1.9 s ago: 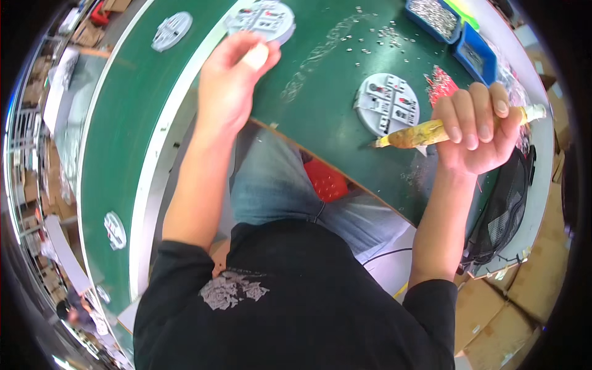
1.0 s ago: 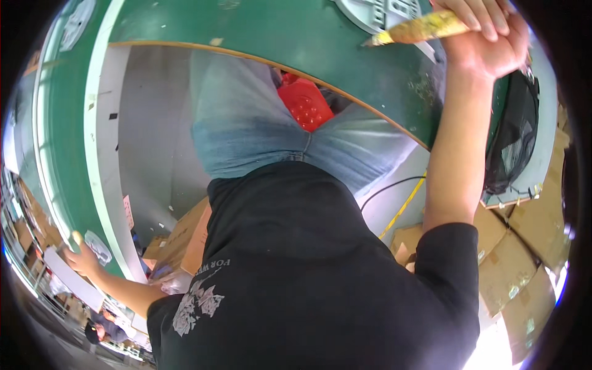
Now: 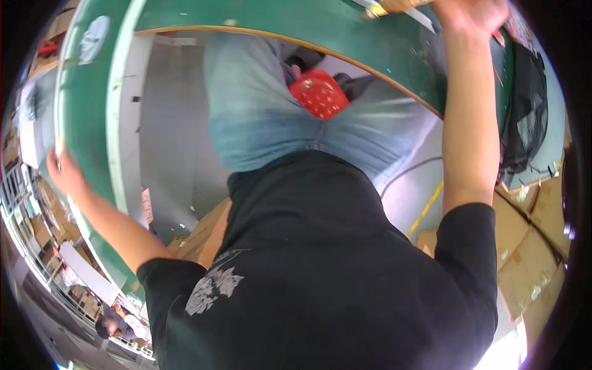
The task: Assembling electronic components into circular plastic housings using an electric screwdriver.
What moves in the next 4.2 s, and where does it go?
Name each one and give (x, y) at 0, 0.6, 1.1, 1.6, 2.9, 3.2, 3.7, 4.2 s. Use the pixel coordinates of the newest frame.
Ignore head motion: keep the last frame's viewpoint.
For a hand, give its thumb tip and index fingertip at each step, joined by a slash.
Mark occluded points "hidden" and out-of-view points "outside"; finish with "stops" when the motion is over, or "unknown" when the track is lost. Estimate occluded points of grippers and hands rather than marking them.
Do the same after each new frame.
yellow tape-wrapped screwdriver: (393, 6) outside outside hidden hidden hidden (490, 20) (484, 23)
round gray plastic housing: (93, 40) (97, 62) outside outside stops
left hand: (63, 149)/(56, 148) (108, 43)/(90, 35) unknown

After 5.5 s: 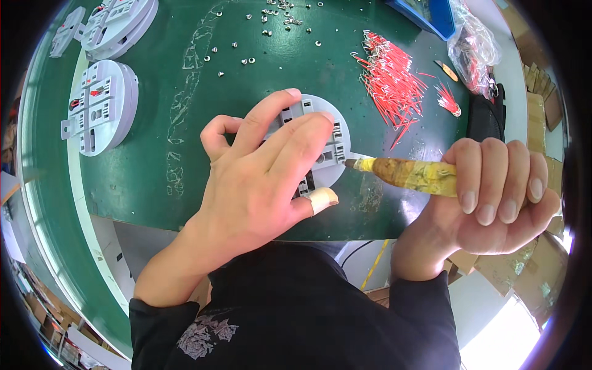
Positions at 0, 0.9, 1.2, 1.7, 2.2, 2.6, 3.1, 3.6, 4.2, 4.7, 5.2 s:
yellow tape-wrapped screwdriver: (449, 179) (456, 261) (459, 273) (520, 247) (411, 261) (409, 323) (396, 272) (383, 269) (378, 270) (394, 258) (387, 274)
round gray plastic housing: (313, 145) (313, 145) (313, 145) (297, 144) (300, 265) (309, 285) (294, 301) (289, 287) (284, 292) (288, 277) (302, 295)
left hand: (318, 195)/(330, 125) (325, 185)/(327, 129) (323, 184)/(327, 127) (331, 192)/(305, 84) (246, 337)/(298, 162) (273, 347)/(296, 204) (317, 346)/(307, 222) (306, 344)/(277, 189) (304, 348)/(239, 190) (326, 321)/(274, 180) (335, 345)/(254, 197)
right hand: (556, 196)/(532, 206) (520, 300)/(444, 210) (371, 318)/(367, 212) unknown

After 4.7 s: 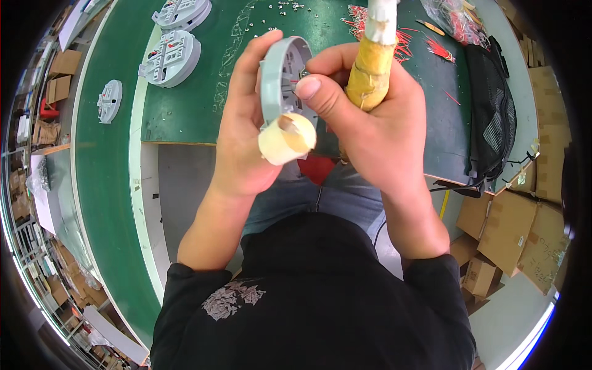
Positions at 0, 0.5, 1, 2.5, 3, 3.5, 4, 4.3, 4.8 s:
yellow tape-wrapped screwdriver: (370, 79) (379, 107) (373, 97) (371, 93) (341, 117) (312, 142) (306, 139) (351, 96) (344, 107)
round gray plastic housing: (289, 91) (295, 88) (295, 84) (304, 99) (290, 105) (271, 95) (266, 96) (290, 106) (299, 117)
left hand: (326, 139)/(277, 31) (331, 140)/(267, 35) (320, 130)/(272, 33) (260, 92)/(274, 40) (253, 98)/(262, 46) (255, 110)/(235, 50) (246, 108)/(222, 57) (258, 109)/(264, 67) (263, 124)/(280, 89)
right hand: (300, 88)/(310, 79) (315, 99)/(323, 86) (319, 94)/(320, 80) (321, 88)/(325, 78) (296, 104)/(305, 84) (295, 128)/(274, 80) (294, 132)/(266, 88) (299, 109)/(306, 85) (307, 116)/(318, 103)

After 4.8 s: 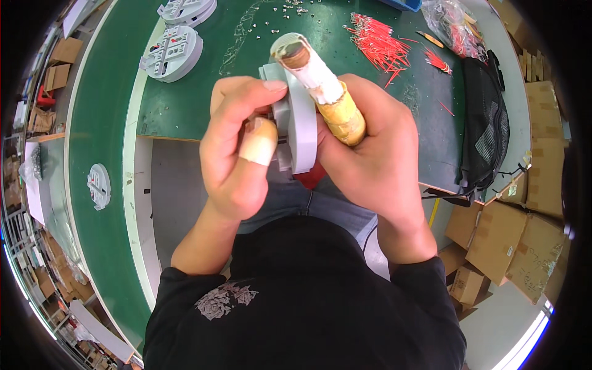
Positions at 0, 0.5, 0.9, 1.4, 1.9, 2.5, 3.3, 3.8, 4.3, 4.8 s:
yellow tape-wrapped screwdriver: (339, 111) (334, 104) (321, 114) (280, 135) (326, 113) (468, 114) (409, 76) (399, 87) (379, 93) (422, 87)
round gray plastic housing: (294, 118) (278, 117) (272, 118) (253, 97) (246, 99) (80, 148) (82, 206) stops
round gray plastic housing: (99, 186) (99, 186) (99, 186) (99, 186) (99, 186) (101, 218) (102, 229) (70, 178) (236, 90) (292, 98)
short red wire: hidden hidden hidden hidden hidden hidden (395, 87) (379, 103) (379, 95) (378, 84)
left hand: (258, 124)/(277, 90) (259, 125)/(262, 71) (236, 113)/(247, 72) (235, 99)/(227, 59) (221, 107)/(218, 65) (74, 144)/(76, 132) (105, 224)/(93, 217) (55, 204)/(54, 161) (211, 93)/(192, 55) (287, 95)/(279, 43)
right hand: (301, 117)/(314, 105) (295, 121)/(298, 106) (290, 117)/(294, 96) (278, 130)/(260, 95) (330, 120)/(316, 96) (453, 94)/(454, 79) (403, 91)/(409, 85) (394, 102)/(400, 96) (389, 107)/(397, 104) (393, 95)/(390, 94)

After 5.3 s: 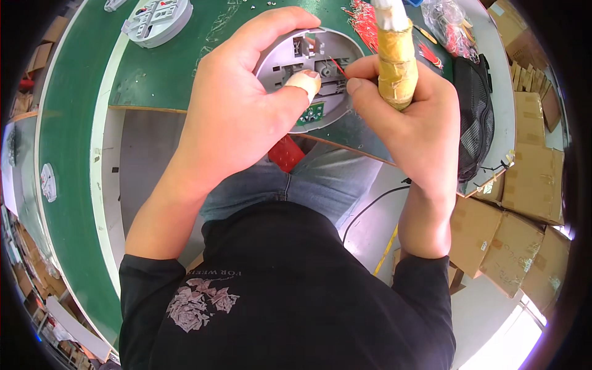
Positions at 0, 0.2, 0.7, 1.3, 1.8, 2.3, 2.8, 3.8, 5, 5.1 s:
yellow tape-wrapped screwdriver: (397, 69) (388, 70) (377, 56) (346, 115) (476, 41) outside outside (404, 17) outside outside
round gray plastic housing: (308, 81) (306, 81) (314, 83) (321, 82) (310, 17) (294, 58) (300, 64) stops
short red wire: (339, 68) (332, 69) (343, 83) hidden hidden hidden hidden hidden hidden hidden
left hand: (308, 77)/(315, 28) (305, 79)/(310, 29) (314, 87)/(328, 40) (327, 69)/(322, 31) (287, 39)/(304, 14) (293, 98)/(298, 95) (262, 50)/(255, 29) (312, 88)/(313, 20) (317, 93)/(310, 36) (317, 91)/(310, 36)
right hand: (357, 88)/(357, 80) (354, 89)/(356, 80) (363, 86)/(360, 72) (365, 107)/(352, 79) (462, 1)/outside outside outside (479, 4)/outside outside outside

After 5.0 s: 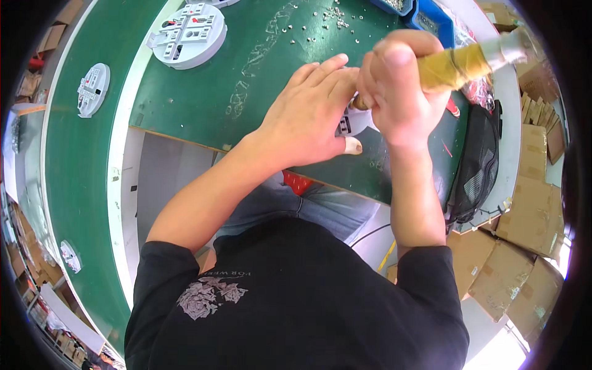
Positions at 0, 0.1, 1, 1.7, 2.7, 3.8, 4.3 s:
yellow tape-wrapped screwdriver: (439, 70) (428, 57) (504, 200) (469, 176) (428, 191) (421, 184) (429, 172)
round gray plastic housing: (346, 109) (346, 109) (347, 113) (387, 178) (330, 170) (344, 149) (329, 159)
short red wire: hidden hidden (382, 80) (417, 163) (353, 175) (365, 148) hidden
left hand: (357, 142)/(361, 85) (357, 139)/(360, 83) (286, 45)/(389, 59) (402, 259)/(396, 84) (324, 214)/(335, 87) (345, 195)/(334, 79) (289, 150)/(328, 82)
right hand: (389, 48)/(378, 51) (383, 27)/(378, 42) (547, 195)/(536, 186) (432, 151)/(416, 140) (357, 185)/(357, 158) (357, 157)/(372, 135) (350, 170)/(360, 150)

